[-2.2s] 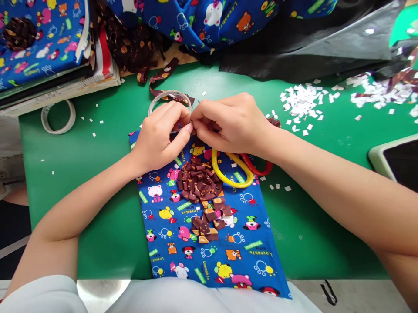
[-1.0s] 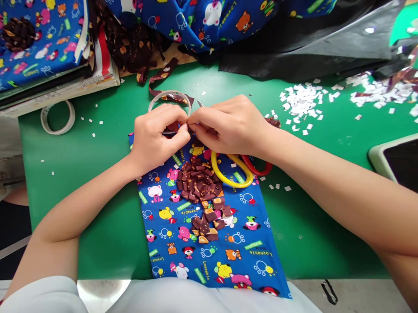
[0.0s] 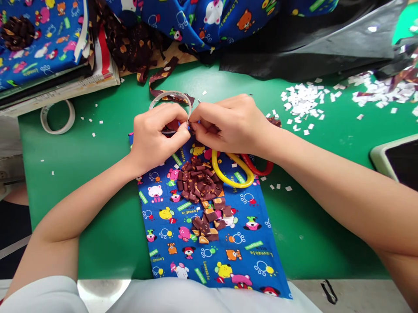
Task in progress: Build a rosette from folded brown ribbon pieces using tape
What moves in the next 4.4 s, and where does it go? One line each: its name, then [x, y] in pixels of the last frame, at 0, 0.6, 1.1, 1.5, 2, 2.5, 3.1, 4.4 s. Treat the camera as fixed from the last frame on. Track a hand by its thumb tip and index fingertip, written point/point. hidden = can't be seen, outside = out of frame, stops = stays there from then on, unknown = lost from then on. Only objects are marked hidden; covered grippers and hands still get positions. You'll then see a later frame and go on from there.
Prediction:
small brown ribbon piece: [189, 123] [192, 121] [193, 119] [198, 107] [191, 116] [189, 116] [185, 115] [208, 209]
left hand: [184, 123]/[184, 130] [195, 122]/[186, 127] [193, 118]/[185, 124] [197, 120]/[193, 125] [192, 114]/[191, 120] [186, 119]/[193, 117] [183, 117]/[191, 115] [208, 211]/[188, 210]
right hand: [196, 123]/[193, 128] [195, 124]/[190, 126] [197, 117]/[194, 123] [200, 102]/[201, 112] [192, 116]/[187, 114] [194, 113]/[187, 111] [260, 67]/[253, 71] [209, 215]/[212, 212]

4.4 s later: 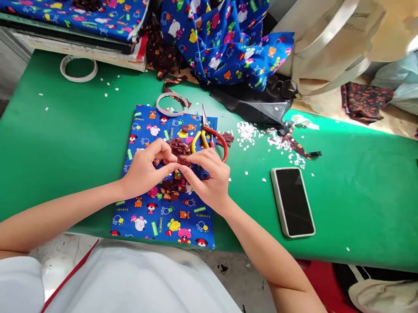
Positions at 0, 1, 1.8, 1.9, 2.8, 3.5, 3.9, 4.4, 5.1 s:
thin white tape roll: [172, 104] [172, 104] [172, 104] [172, 104] [172, 104] [172, 104] [176, 100] [159, 103] [167, 122]
scissors with red and yellow handles: [207, 132] [207, 132] [207, 132] [207, 132] [207, 132] [207, 132] [206, 132] [213, 132] [205, 147]
small brown ribbon piece: [181, 162] [184, 172] [183, 169] [182, 169] [181, 181] hidden hidden hidden hidden
left hand: [180, 164]/[167, 161] [181, 173]/[180, 175] [179, 169]/[176, 173] [179, 169]/[175, 174] [179, 180]/[172, 182] [169, 159]/[173, 133] [162, 137]/[169, 121] [159, 127]/[154, 121] [167, 146]/[167, 125]
right hand: [180, 165]/[182, 164] [184, 168]/[184, 169] [183, 172]/[180, 171] [183, 172]/[180, 171] [203, 159]/[198, 160] [207, 149]/[211, 141] [208, 150]/[209, 141] [213, 152]/[219, 136] [203, 158]/[214, 151]

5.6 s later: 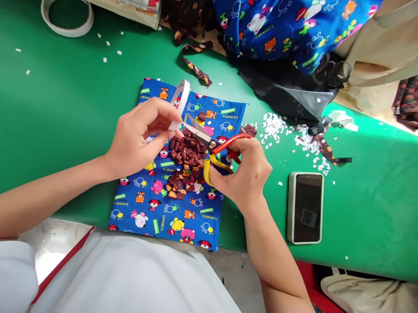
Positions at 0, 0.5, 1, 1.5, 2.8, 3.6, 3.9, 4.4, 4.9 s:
thin white tape roll: [179, 103] [179, 99] [182, 103] [183, 104] [157, 88] [157, 95] stops
scissors with red and yellow handles: [214, 149] [207, 153] [206, 154] [207, 155] [222, 143] [214, 142] stops
small brown ribbon piece: hidden hidden hidden hidden hidden [243, 130] [245, 130] [250, 136] [197, 168]
left hand: [172, 136]/[178, 126] [171, 135]/[177, 122] [173, 137]/[183, 127] [172, 136]/[182, 125] [158, 114]/[164, 110] [187, 168]/[191, 173] [188, 171]/[189, 173] stops
right hand: [209, 158]/[225, 153] [203, 160]/[218, 156] [200, 161]/[218, 161] [201, 162]/[216, 165] [215, 150]/[229, 154] [247, 134]/[245, 132] [248, 134]/[246, 130] [248, 133]/[260, 124] [201, 173]/[210, 155]

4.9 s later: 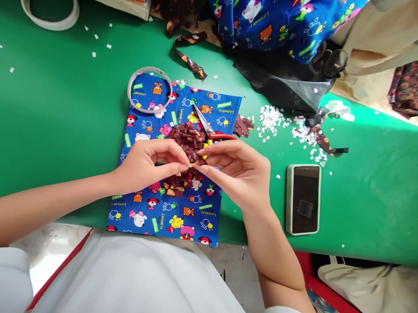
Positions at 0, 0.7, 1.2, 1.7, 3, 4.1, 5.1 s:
small brown ribbon piece: [194, 165] [188, 169] [190, 169] [191, 167] [189, 168] stops
left hand: [186, 169]/[187, 167] [186, 165]/[186, 164] [186, 170]/[189, 170] [185, 169]/[187, 170] [184, 168]/[186, 172] [179, 173]/[177, 181] [183, 173]/[179, 175]
right hand: [198, 170]/[207, 151] [190, 174]/[193, 159] [191, 170]/[190, 169] [192, 168]/[190, 173] [191, 170]/[189, 175] [184, 174]/[185, 180] [193, 171]/[191, 178]

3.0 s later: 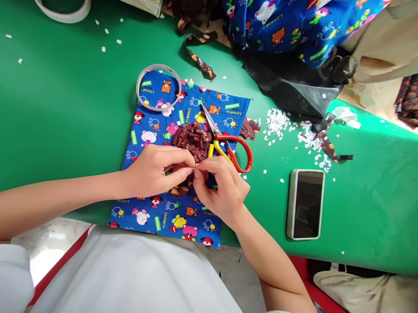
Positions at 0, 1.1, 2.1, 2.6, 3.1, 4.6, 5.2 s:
left hand: [190, 168]/[191, 172] [184, 173]/[182, 180] [190, 172]/[185, 174] [191, 172]/[187, 180] [190, 174]/[186, 181] [188, 173]/[176, 182] [188, 174]/[176, 182]
right hand: [197, 170]/[196, 175] [189, 173]/[191, 180] [199, 171]/[197, 178] [198, 174]/[199, 183] [197, 174]/[197, 184] [193, 176]/[197, 188] [194, 177]/[197, 187]

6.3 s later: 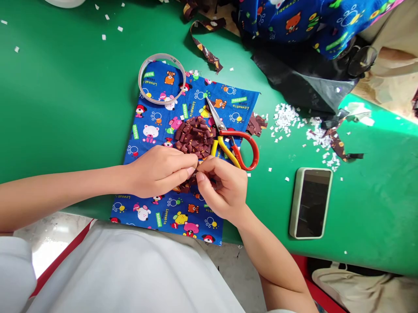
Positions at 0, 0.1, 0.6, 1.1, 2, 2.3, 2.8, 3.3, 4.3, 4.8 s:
left hand: [192, 170]/[179, 179] [192, 170]/[180, 179] [192, 170]/[181, 179] [194, 172]/[181, 179] [189, 169]/[175, 178] [188, 171]/[175, 179] [189, 172]/[177, 180] [194, 167]/[189, 178] [191, 170]/[186, 181] [185, 169]/[195, 172]
right hand: [198, 173]/[200, 184] [198, 173]/[200, 183] [198, 173]/[200, 183] [200, 173]/[201, 183] [195, 172]/[197, 183] [195, 171]/[198, 183] [198, 174]/[199, 184] [209, 167]/[209, 176] [196, 171]/[201, 175] [268, 128]/[268, 136]

